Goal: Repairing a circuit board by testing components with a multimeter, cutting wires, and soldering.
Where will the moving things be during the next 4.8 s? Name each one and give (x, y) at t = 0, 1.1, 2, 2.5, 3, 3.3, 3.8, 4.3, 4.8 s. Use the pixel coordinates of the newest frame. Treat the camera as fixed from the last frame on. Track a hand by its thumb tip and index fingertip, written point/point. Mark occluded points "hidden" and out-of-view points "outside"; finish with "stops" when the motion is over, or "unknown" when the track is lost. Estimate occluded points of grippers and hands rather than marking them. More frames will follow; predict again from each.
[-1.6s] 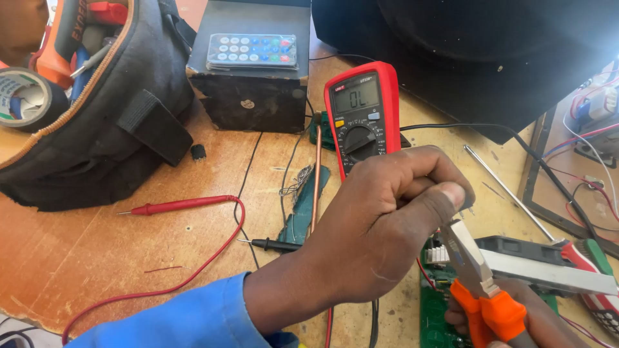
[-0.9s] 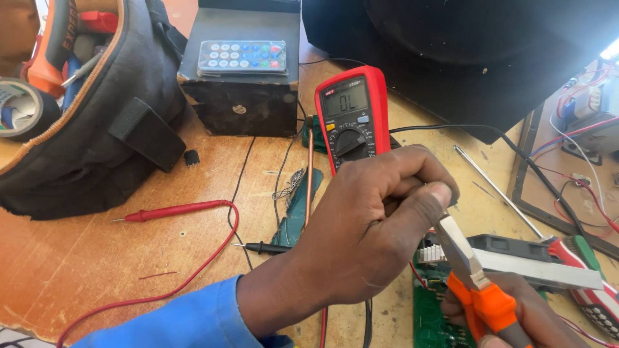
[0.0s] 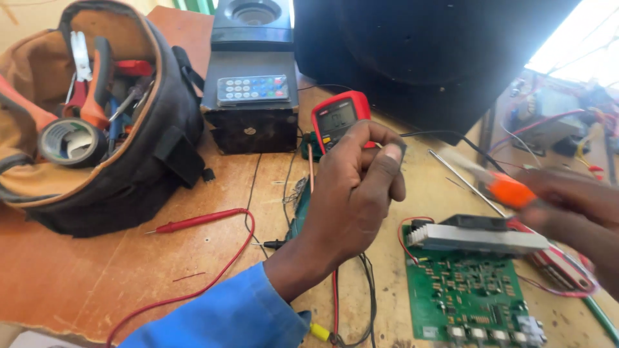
orange-handled pliers: (503, 186) (432, 196) stops
small black rectifier component: (401, 148) (430, 194) (442, 209) (446, 218) (450, 221) (450, 218) (475, 243) (465, 236) (468, 241)
black power cable: (488, 159) outside outside outside outside (615, 264) outside (610, 147) (608, 150)
left hand: (394, 149)/(398, 157) (428, 186)/(426, 194) (441, 206)/(433, 220) (446, 213)/(438, 227) (448, 217)/(441, 230) (449, 214)/(440, 228) (477, 241)/(468, 251) (465, 236)/(459, 244) (470, 241)/(463, 248)
right hand: (522, 212)/(498, 207) outside (614, 220)/(587, 189) outside outside outside outside (611, 160)/(609, 146) (600, 163)/(601, 161)

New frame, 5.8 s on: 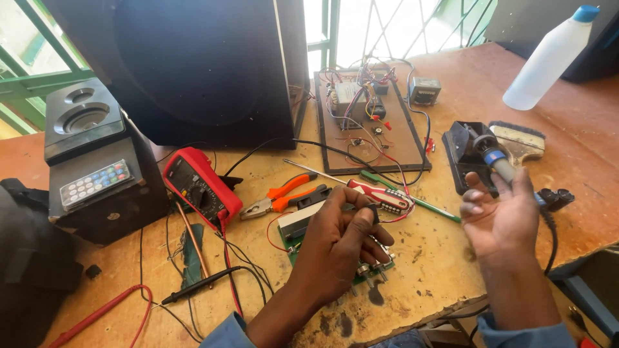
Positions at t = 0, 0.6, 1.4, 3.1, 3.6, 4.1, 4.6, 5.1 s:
small black rectifier component: (372, 213) (376, 224) (310, 273) (300, 277) hidden hidden hidden (300, 254)
green circuit board with heatsink: (308, 237) (308, 237) (308, 237) (308, 237) (308, 237) (308, 237) (272, 238) (275, 225)
blue soldering iron: (504, 169) (533, 136) hidden hidden hidden hidden hidden hidden
left hand: (371, 208)/(371, 214) (376, 217)/(374, 226) (306, 276)/(313, 271) (288, 292)/(274, 303) (295, 298)/(291, 305) (294, 303)/(293, 307) (280, 306)/(291, 283) (293, 270)/(300, 249)
right hand: (524, 172)/(490, 171) (524, 121)/(518, 129) (420, 230)/(412, 218) unknown

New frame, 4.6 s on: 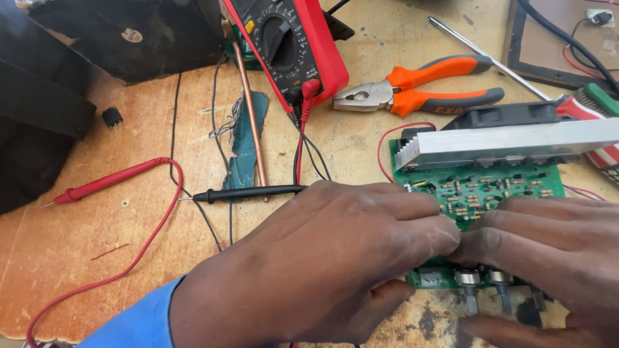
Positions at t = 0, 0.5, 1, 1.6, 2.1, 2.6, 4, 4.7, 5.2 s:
small black rectifier component: hidden (493, 239) (489, 245) (470, 269) (455, 271) (537, 251) (468, 247) (470, 275) (476, 271)
green circuit board with heatsink: (482, 201) (502, 183) (504, 183) (509, 193) (505, 196) (497, 203) (505, 208) stops
left hand: (387, 289)/(421, 265) (469, 272)/(490, 224) (471, 283)/(492, 199) (458, 299)/(458, 237) (457, 287)/(424, 252) (440, 282)/(431, 250) (447, 279)/(424, 258) (448, 258)/(428, 250) (451, 285)/(442, 213)
right hand: (463, 329)/(445, 250) (525, 298)/(510, 207) (505, 300)/(501, 222) (511, 288)/(480, 252) (488, 296)/(456, 263) (540, 241)/(555, 271) (494, 295)/(470, 261) (495, 303)/(480, 277) (501, 291)/(483, 269)

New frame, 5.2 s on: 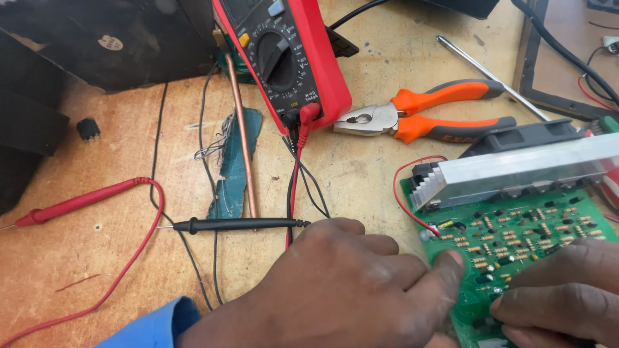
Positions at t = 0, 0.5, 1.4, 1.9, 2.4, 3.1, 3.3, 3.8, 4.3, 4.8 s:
small black rectifier component: (486, 324) (491, 329) hidden hidden hidden (540, 306) (555, 295) outside outside hidden
green circuit board with heatsink: (513, 240) (514, 239) (537, 225) (566, 229) (545, 226) (569, 227) (555, 222) outside outside outside
left hand: (457, 335)/(448, 249) (439, 303)/(433, 306) (525, 323)/(545, 301) (522, 314)/(528, 311) (516, 314)/(534, 313) outside/(551, 296) (519, 344)/(539, 279) outside/(597, 307) unknown
right hand: (507, 334)/(488, 308) (523, 346)/(492, 313) outside/(521, 282) unknown

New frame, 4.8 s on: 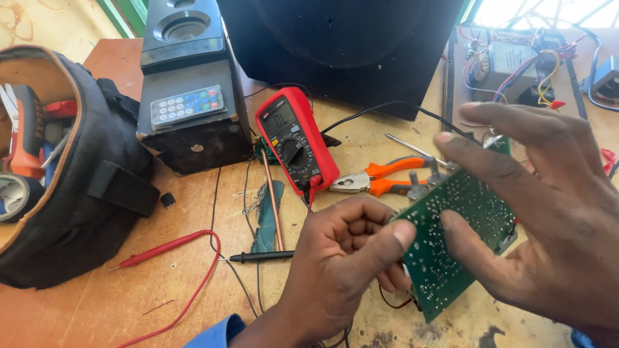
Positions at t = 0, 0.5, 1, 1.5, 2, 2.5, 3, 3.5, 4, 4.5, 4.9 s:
green circuit board with heatsink: (458, 232) (431, 220) (457, 240) (463, 244) (463, 243) (463, 243) (469, 239) (464, 245) (470, 242) stops
bundle of solder wire: (255, 203) (255, 203) (255, 203) (255, 203) (255, 203) (255, 203) (255, 203) (245, 198) (240, 196) (256, 223) (458, 304)
left hand: (410, 231)/(405, 237) (376, 214)/(382, 239) (409, 257)/(411, 278) (412, 266)/(413, 282) (411, 270)/(398, 274) (409, 258)/(395, 274) (395, 232)/(374, 260) (234, 206)/(247, 191) (227, 209)/(227, 194) (270, 236)/(281, 209) (474, 320)/(481, 300)
right hand: (445, 218)/(443, 145) (402, 295)/(435, 143) (463, 328)/(414, 197) (477, 333)/(414, 206) (474, 333)/(413, 209) (484, 345)/(412, 207) (463, 271)/(429, 185) (439, 224)/(425, 177) (455, 239)/(440, 202) (409, 297)/(388, 238) (498, 326)/(469, 291)

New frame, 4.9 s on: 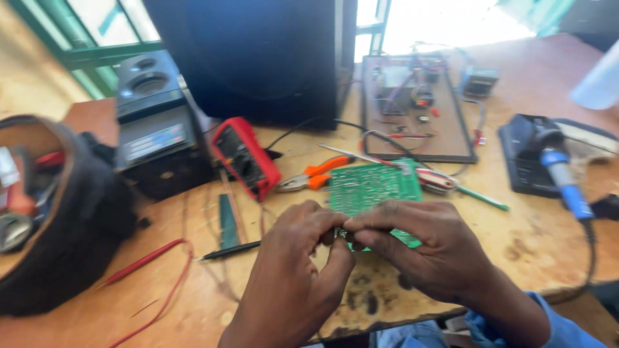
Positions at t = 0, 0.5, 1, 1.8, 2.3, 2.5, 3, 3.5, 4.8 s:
bundle of solder wire: (341, 233) (437, 219) (452, 232) (422, 232) (413, 236) (416, 237) (413, 238) (389, 241) (450, 243)
left hand: (348, 238)/(357, 229) (433, 212)/(433, 230) (451, 214)/(461, 217) (423, 244)/(414, 236) (412, 242)/(418, 228) (412, 249)/(420, 225) (416, 250)/(407, 241) (389, 242)/(376, 244) (442, 247)/(432, 279)
right hand: (362, 238)/(348, 224) (517, 194)/(504, 192) (471, 229)/(473, 227) (445, 222)/(452, 237) (432, 237)/(432, 231) (439, 236)/(443, 246) (425, 259)/(422, 227) (476, 203)/(506, 193) (595, 170)/(579, 156)

